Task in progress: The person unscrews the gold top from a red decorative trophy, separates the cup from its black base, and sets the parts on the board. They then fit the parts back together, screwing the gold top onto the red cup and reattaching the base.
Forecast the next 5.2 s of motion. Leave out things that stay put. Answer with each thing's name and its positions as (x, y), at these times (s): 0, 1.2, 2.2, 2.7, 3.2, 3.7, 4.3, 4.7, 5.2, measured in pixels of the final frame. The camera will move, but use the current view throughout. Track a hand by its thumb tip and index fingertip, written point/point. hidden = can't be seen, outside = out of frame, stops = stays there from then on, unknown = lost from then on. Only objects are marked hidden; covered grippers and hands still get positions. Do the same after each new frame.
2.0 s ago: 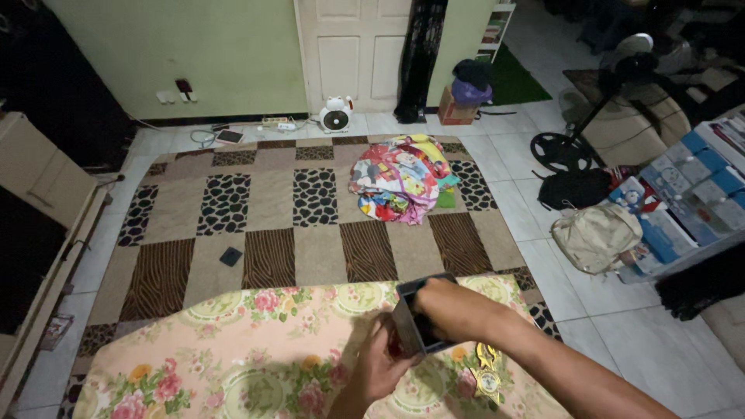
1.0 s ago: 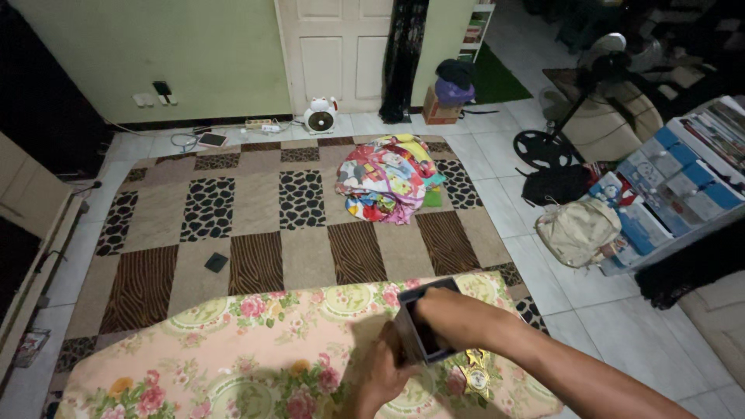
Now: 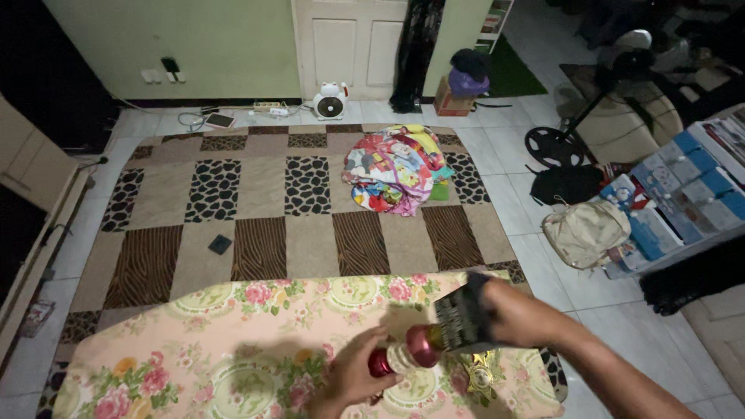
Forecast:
black trophy base: (466, 317) (491, 322) (446, 335) (426, 341) (415, 335) (401, 312) (416, 320) (428, 329) (426, 325)
red trophy cup with rod: (381, 363) (330, 331) (296, 343) (300, 358) (292, 360) (305, 358) stops
gold flared stem piece: (436, 336) (444, 321) (408, 338) (391, 346) (385, 341) (369, 331) (378, 334) hidden hidden
pink metallic trophy piece: (421, 346) (418, 324) (387, 341) (372, 349) hidden hidden hidden hidden hidden
white marble spacer: (400, 356) (386, 329) hidden hidden (329, 351) hidden hidden hidden hidden
left hand: (396, 375)/(385, 334) (299, 330)/(317, 317) (281, 324)/(276, 318) (377, 365)/(372, 342) (385, 354)/(383, 325) (376, 347)/(371, 309) (386, 336)/(387, 321) (393, 339)/(388, 332) (393, 334)/(394, 331)
right hand: (489, 330)/(489, 320) (484, 338)/(479, 303) unknown

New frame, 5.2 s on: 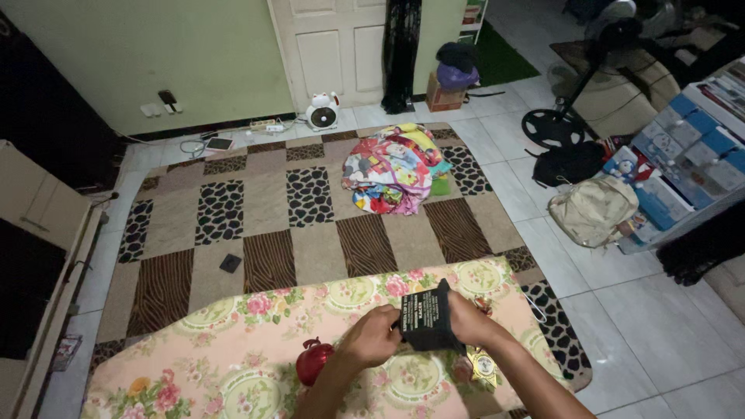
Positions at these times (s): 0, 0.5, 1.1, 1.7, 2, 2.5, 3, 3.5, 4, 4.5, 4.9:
black trophy base: (428, 319) (428, 313) (405, 302) (403, 304) (386, 307) (363, 314) (363, 320) (362, 319) (388, 286) (386, 313) (382, 322)
red trophy cup with rod: (313, 363) (315, 365) (312, 365) (311, 365) (306, 367) (298, 372) hidden hidden hidden hidden hidden
gold flared stem piece: hidden hidden hidden hidden (369, 337) (346, 344) (328, 359) (331, 355) (335, 350) (323, 354) (337, 350)
left hand: (395, 331)/(396, 327) (394, 329)/(399, 315) (383, 326)/(384, 314) (389, 330)/(384, 310) (400, 361)/(368, 289) (374, 356)/(351, 310) (360, 366)/(342, 329) (364, 364)/(343, 326) (369, 357)/(339, 305) (357, 360)/(329, 310) (364, 354)/(336, 304)
right hand: (424, 326)/(417, 313) (426, 313)/(417, 306) (412, 310)/(408, 298) (420, 314)/(417, 304) (416, 320)/(407, 312) (419, 288)/(412, 282) (420, 327)/(422, 321) (435, 316)/(428, 306) (430, 296)/(428, 308) (419, 324)/(422, 320) (421, 351)/(431, 325)

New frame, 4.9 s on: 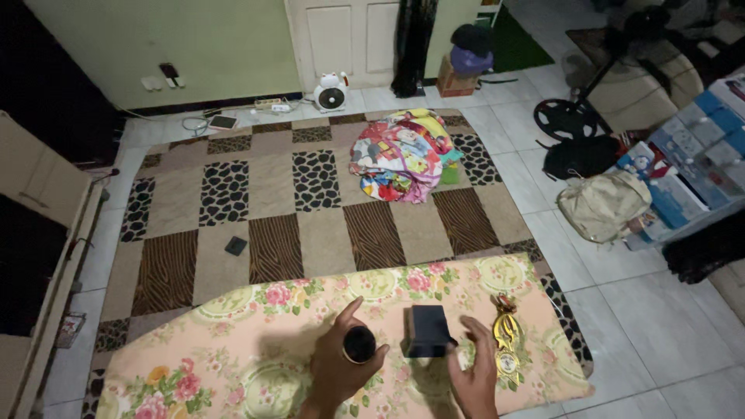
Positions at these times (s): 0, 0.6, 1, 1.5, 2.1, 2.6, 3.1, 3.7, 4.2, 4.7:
red trophy cup with rod: hidden (320, 359) (324, 352) hidden hidden hidden hidden hidden hidden (265, 372)
gold flared stem piece: (359, 343) (380, 333) (391, 336) (404, 340) (415, 335) (406, 336) (386, 346) (387, 345) (379, 341) hidden
pink metallic trophy piece: hidden (367, 340) (370, 341) (377, 345) (361, 349) (331, 349) (326, 355) (331, 352) (325, 351) (353, 339)
gold disc with black underside: hidden hidden (357, 344) (362, 346) hidden hidden hidden hidden hidden (339, 342)
white marble spacer: hidden hidden (353, 346) (357, 349) (342, 355) (312, 360) (306, 365) (312, 362) (308, 361) (331, 346)
left hand: (385, 348)/(357, 297) (389, 347)/(376, 309) (389, 368)/(368, 319) (383, 366)/(368, 330) (358, 374)/(351, 332) (330, 377)/(320, 335) (323, 382)/(313, 339) (329, 379)/(320, 340) (325, 378)/(314, 338) (342, 368)/(333, 337)
right hand: (440, 346)/(451, 320) (392, 337)/(392, 326) (384, 355)/(392, 313) (401, 359)/(398, 319) (422, 350)/(419, 309) (405, 348)/(407, 319) (378, 353)/(381, 336) (383, 355)/(384, 337) (380, 353)/(380, 335) (381, 348)/(379, 322)

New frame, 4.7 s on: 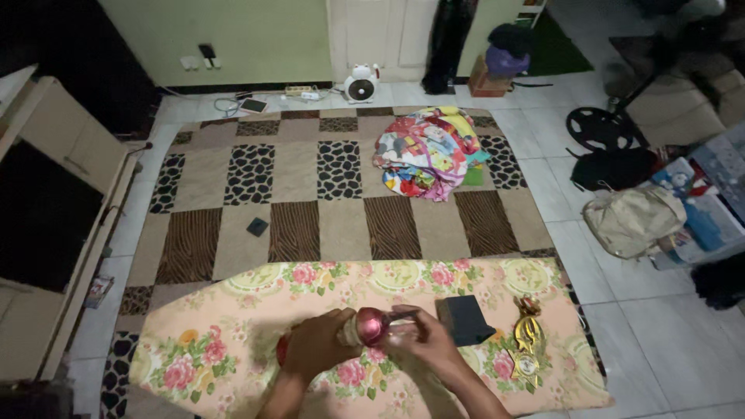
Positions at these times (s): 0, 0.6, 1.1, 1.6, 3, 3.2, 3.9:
red trophy cup with rod: (285, 348) (303, 334) (293, 336) (294, 336) (269, 354) stops
pink metallic trophy piece: (371, 326) (386, 322) (397, 322) (405, 321) (405, 298) (400, 305) (385, 331)
gold disc with black underside: (357, 327) (374, 323) (371, 326) (371, 328) (341, 318) stops
white marble spacer: (349, 331) (364, 325) (357, 326) (358, 329) (327, 324) (326, 328) (321, 328)
left hand: (359, 352)/(352, 322) (372, 346)/(368, 315) (365, 344)/(359, 318) (365, 346)/(361, 322) (340, 338)/(330, 307) stops
right hand: (398, 338)/(397, 312) (384, 330)/(385, 308) (394, 338)/(395, 306) (400, 328)/(401, 303) (408, 306)/(406, 285) (399, 314)/(399, 291) (389, 349)/(386, 318)

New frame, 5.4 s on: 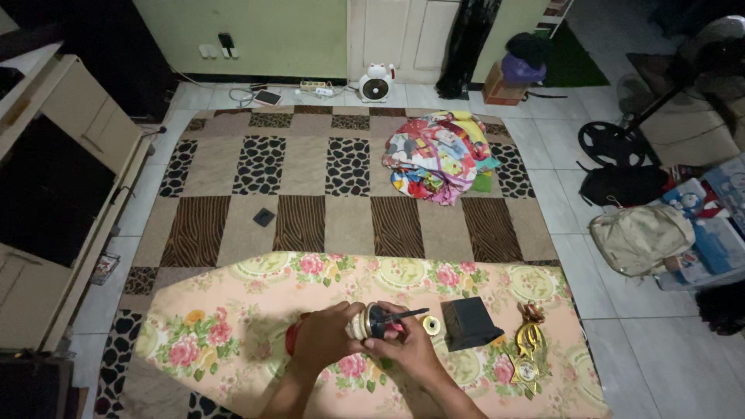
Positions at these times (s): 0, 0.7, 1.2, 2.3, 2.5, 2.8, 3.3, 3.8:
red trophy cup with rod: (294, 338) (287, 339) (249, 345) (271, 336) (286, 337) (287, 338) (269, 333) (242, 336)
gold disc with black underside: (375, 321) (383, 316) (407, 305) (367, 329) stops
white marble spacer: (359, 325) (359, 322) (321, 322) (342, 320) (356, 321) (358, 324) (375, 310) (391, 309)
left hand: (374, 347)/(362, 312) (363, 343)/(355, 314) (327, 339)/(319, 307) (347, 338)/(338, 308) (358, 341)/(349, 306) (361, 343)/(354, 311) (341, 323)/(326, 325) (316, 321)/(304, 328)
right hand: (369, 345)/(379, 305) (379, 340)/(384, 299) (399, 324)/(413, 287) (356, 344)/(366, 308) (347, 334)/(357, 308) (352, 335)/(358, 316) (380, 315)/(386, 296) (401, 315)/(400, 300)

